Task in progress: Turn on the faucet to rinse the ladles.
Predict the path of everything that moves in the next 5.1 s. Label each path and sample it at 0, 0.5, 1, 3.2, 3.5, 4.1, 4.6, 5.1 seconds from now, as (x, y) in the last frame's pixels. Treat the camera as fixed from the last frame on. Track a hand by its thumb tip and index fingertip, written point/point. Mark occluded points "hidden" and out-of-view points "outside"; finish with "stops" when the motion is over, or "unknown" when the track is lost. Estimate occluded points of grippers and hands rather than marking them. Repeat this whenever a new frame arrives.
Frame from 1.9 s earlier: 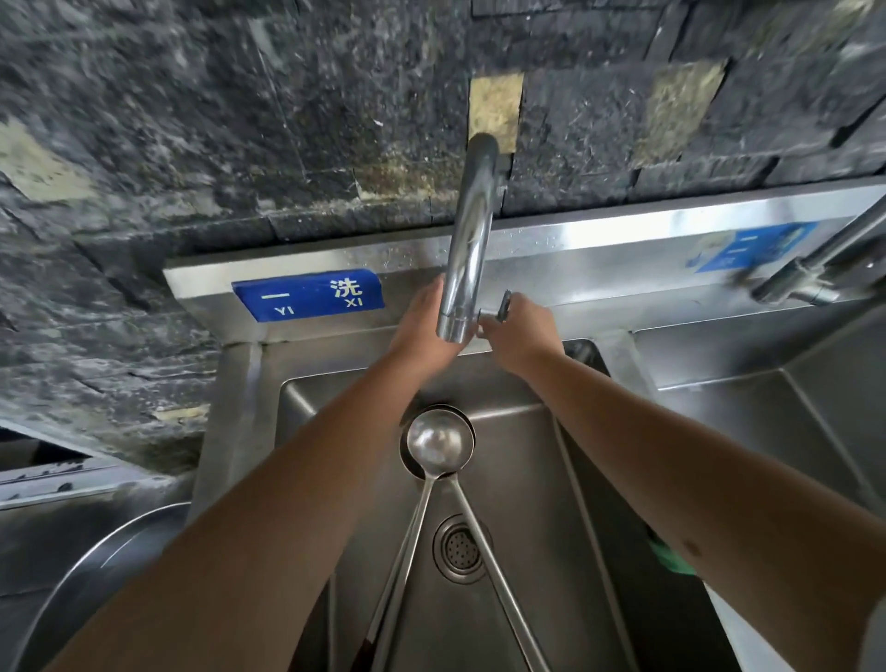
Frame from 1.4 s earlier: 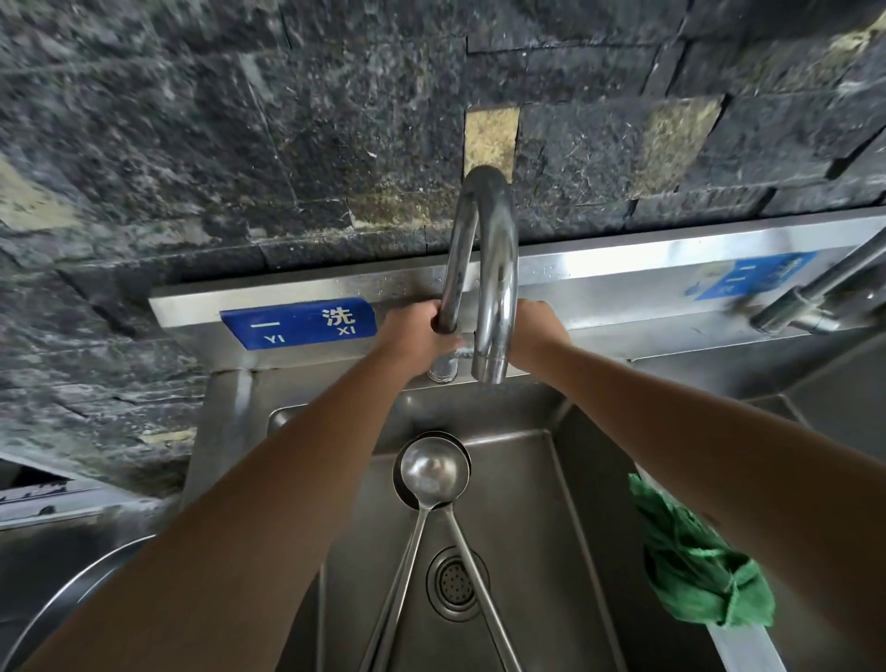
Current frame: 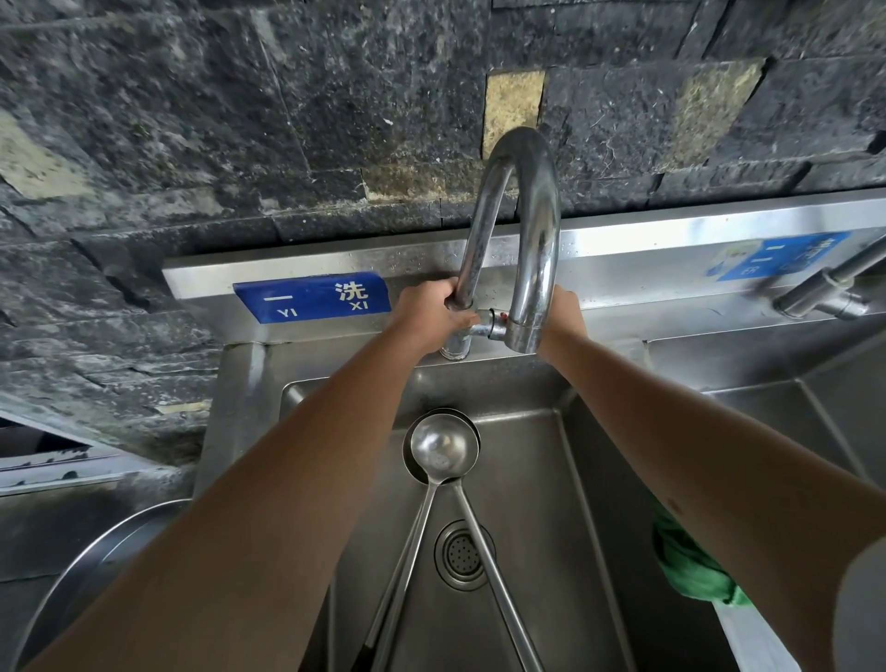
chrome gooseneck faucet spout: (536, 215) (532, 223) (502, 244) (497, 256) stops
ladle with light wooden handle: (408, 565) (408, 565) (408, 565) (451, 626) outside outside (828, 667) (857, 644)
left hand: (471, 307)/(469, 298) (463, 312)/(468, 303) (473, 353)/(445, 337) (473, 606)/(474, 583) (443, 568)/(432, 558) (429, 553)/(423, 536) (449, 590)/(448, 517) (448, 577)/(441, 550)
right hand: (534, 309)/(529, 315) (529, 316)/(527, 322) (499, 384)/(497, 401) (444, 532)/(447, 519) (462, 537)/(466, 545) (514, 590)/(471, 547) (528, 551)/(490, 527) (521, 539)/(512, 522)

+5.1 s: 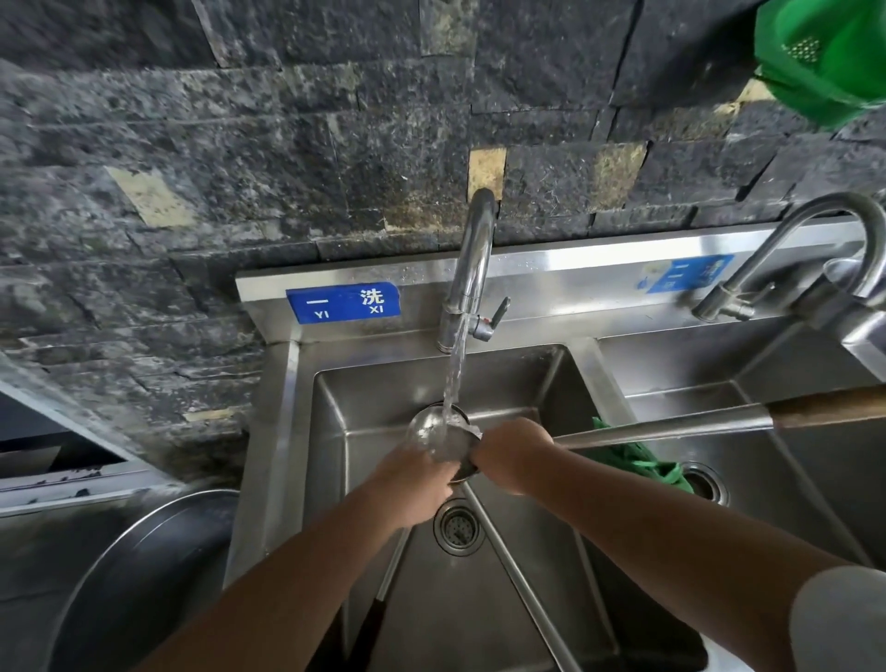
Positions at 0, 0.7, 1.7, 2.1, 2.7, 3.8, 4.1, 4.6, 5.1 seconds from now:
ladle with light wooden handle: (664, 430) (535, 470) (545, 564) (552, 574) (578, 592) (526, 515) (573, 520) (586, 511) (580, 507)
left hand: (449, 483)/(443, 469) (434, 408)/(428, 405) (437, 442)/(425, 430) (425, 463)/(429, 464) (486, 461)/(488, 467) (496, 466)/(502, 460) (561, 495)/(561, 489) (571, 509)/(585, 515) (556, 494)/(583, 510)
right hand: (501, 460)/(494, 453) (433, 455)/(451, 468) (446, 482)/(438, 480) (456, 490)/(435, 478) (502, 521)/(495, 524) (523, 533)/(508, 517) (568, 540)/(546, 517) (572, 537)/(560, 508) (573, 509)/(556, 524)

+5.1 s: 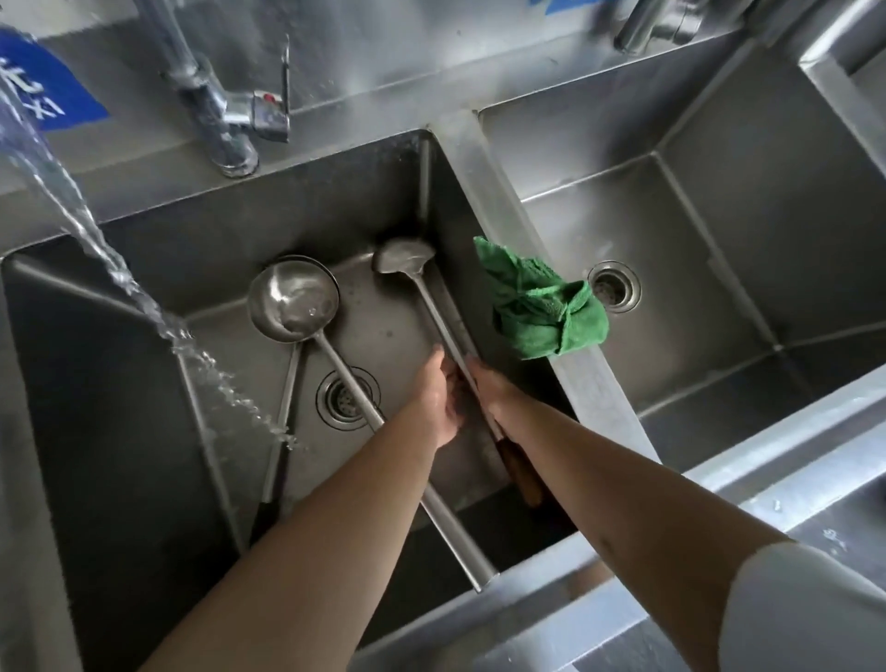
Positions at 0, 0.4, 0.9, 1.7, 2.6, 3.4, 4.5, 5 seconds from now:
ladle with light wooden handle: (464, 367) (409, 357) stops
all-steel ladle: (377, 421) (384, 434) (385, 449) (406, 502) (431, 477) (432, 455) (377, 495) (441, 467)
left hand: (443, 347)/(478, 358) (370, 352)/(375, 361) (291, 416)/(305, 412) (230, 426)/(211, 419) (216, 395)/(218, 367) (221, 429)/(234, 413) (233, 347)/(155, 340) (198, 411)/(193, 377)
right hand: (466, 359)/(448, 380) (372, 390)/(372, 388) (336, 407)/(338, 424) (309, 470)/(307, 500) (310, 452)/(305, 463) (280, 394)/(267, 388) (231, 437)/(231, 449) (300, 451)/(286, 459)

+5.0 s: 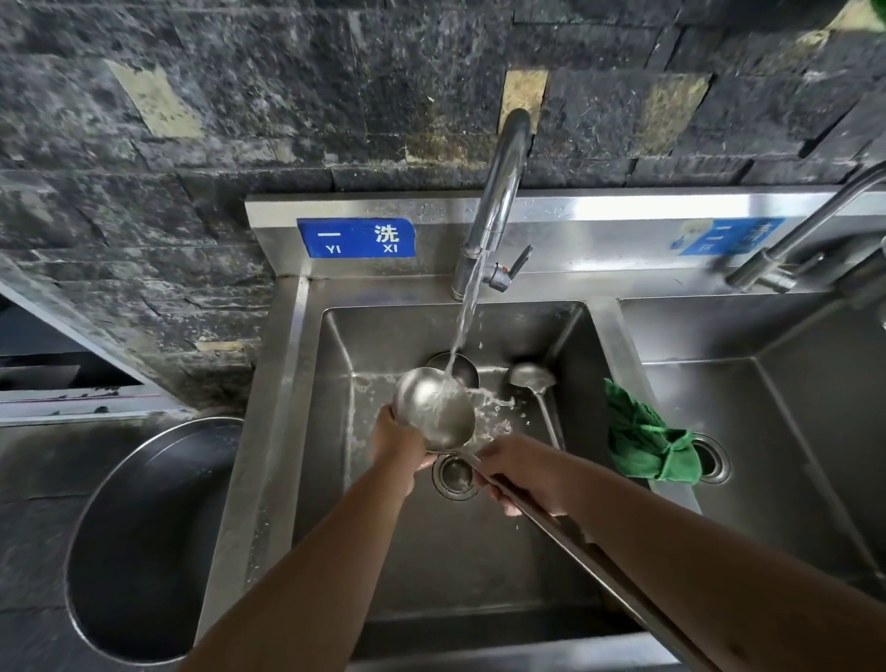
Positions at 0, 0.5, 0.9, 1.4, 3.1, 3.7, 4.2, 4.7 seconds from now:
all-steel ladle: (554, 531) (546, 536) (562, 542) (570, 503) (469, 480) stops
ladle with dark handle: (451, 366) (451, 366) (451, 366) (451, 366) (451, 366) (404, 448) (451, 511) (545, 553)
left hand: (409, 430)/(411, 409) (493, 461)/(498, 461) (480, 441)/(487, 437) (549, 430)/(552, 431) (483, 460)/(477, 462) (421, 486)/(424, 480) (444, 492)/(444, 498) (394, 435)/(396, 416)
right hand: (481, 472)/(472, 473) (492, 483)/(482, 483) (500, 477)/(495, 492) (549, 472)/(541, 472) (463, 475)/(463, 473) (414, 477)/(417, 467) (445, 477)/(444, 484) (468, 477)/(475, 498)

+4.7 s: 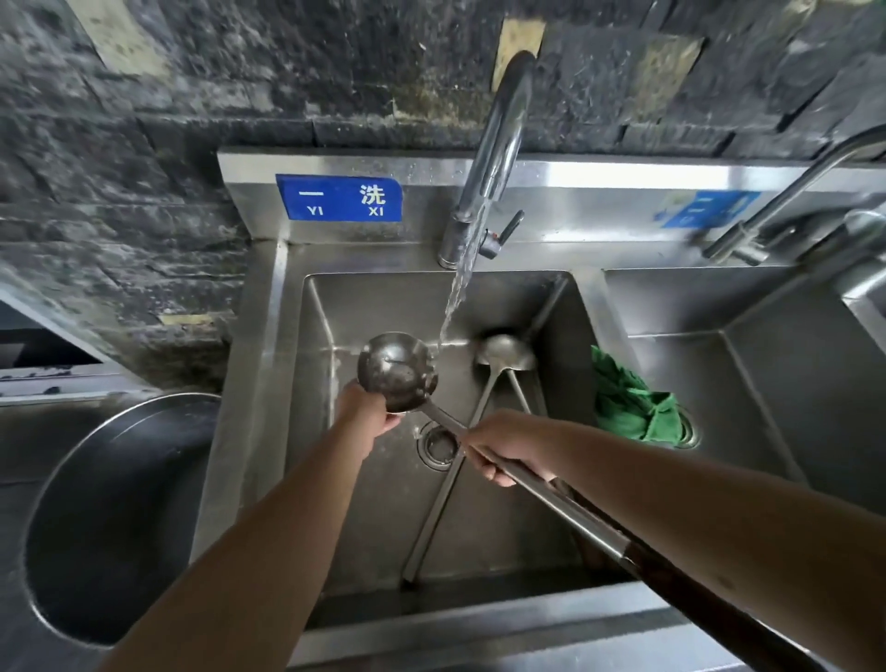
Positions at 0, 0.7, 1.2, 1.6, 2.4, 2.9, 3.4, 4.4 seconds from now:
ladle with dark handle: (554, 499) (598, 476) (671, 379) (678, 370) (638, 429) (573, 459) (517, 409) (489, 402)
left hand: (383, 402)/(385, 383) (417, 375)/(409, 372) (435, 384)/(419, 395) (434, 384)/(425, 391) (430, 339)/(434, 349) (411, 370)/(410, 366) (499, 404)/(496, 396) (483, 417)/(487, 407)
right hand: (463, 439)/(471, 458) (479, 419)/(466, 417) (483, 420)/(484, 430) (488, 420)/(488, 428) (477, 373)/(461, 348) (416, 360)/(419, 370) (476, 285)/(473, 296) (477, 401)/(479, 382)

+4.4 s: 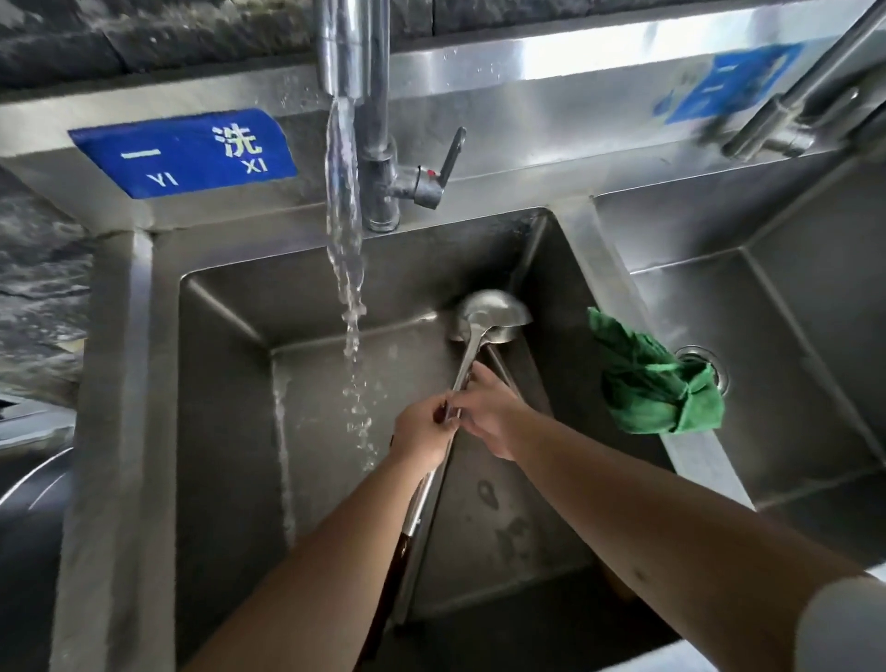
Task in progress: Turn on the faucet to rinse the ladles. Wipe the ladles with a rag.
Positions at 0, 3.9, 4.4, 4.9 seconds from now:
chrome faucet lever: (451, 157) (440, 134) (440, 152) (440, 152)
ladle with dark handle: (439, 450) (455, 412) stops
right hand: (447, 405)/(446, 379) (410, 220)/(390, 190) (442, 247)/(407, 196) (601, 390)/(607, 317)

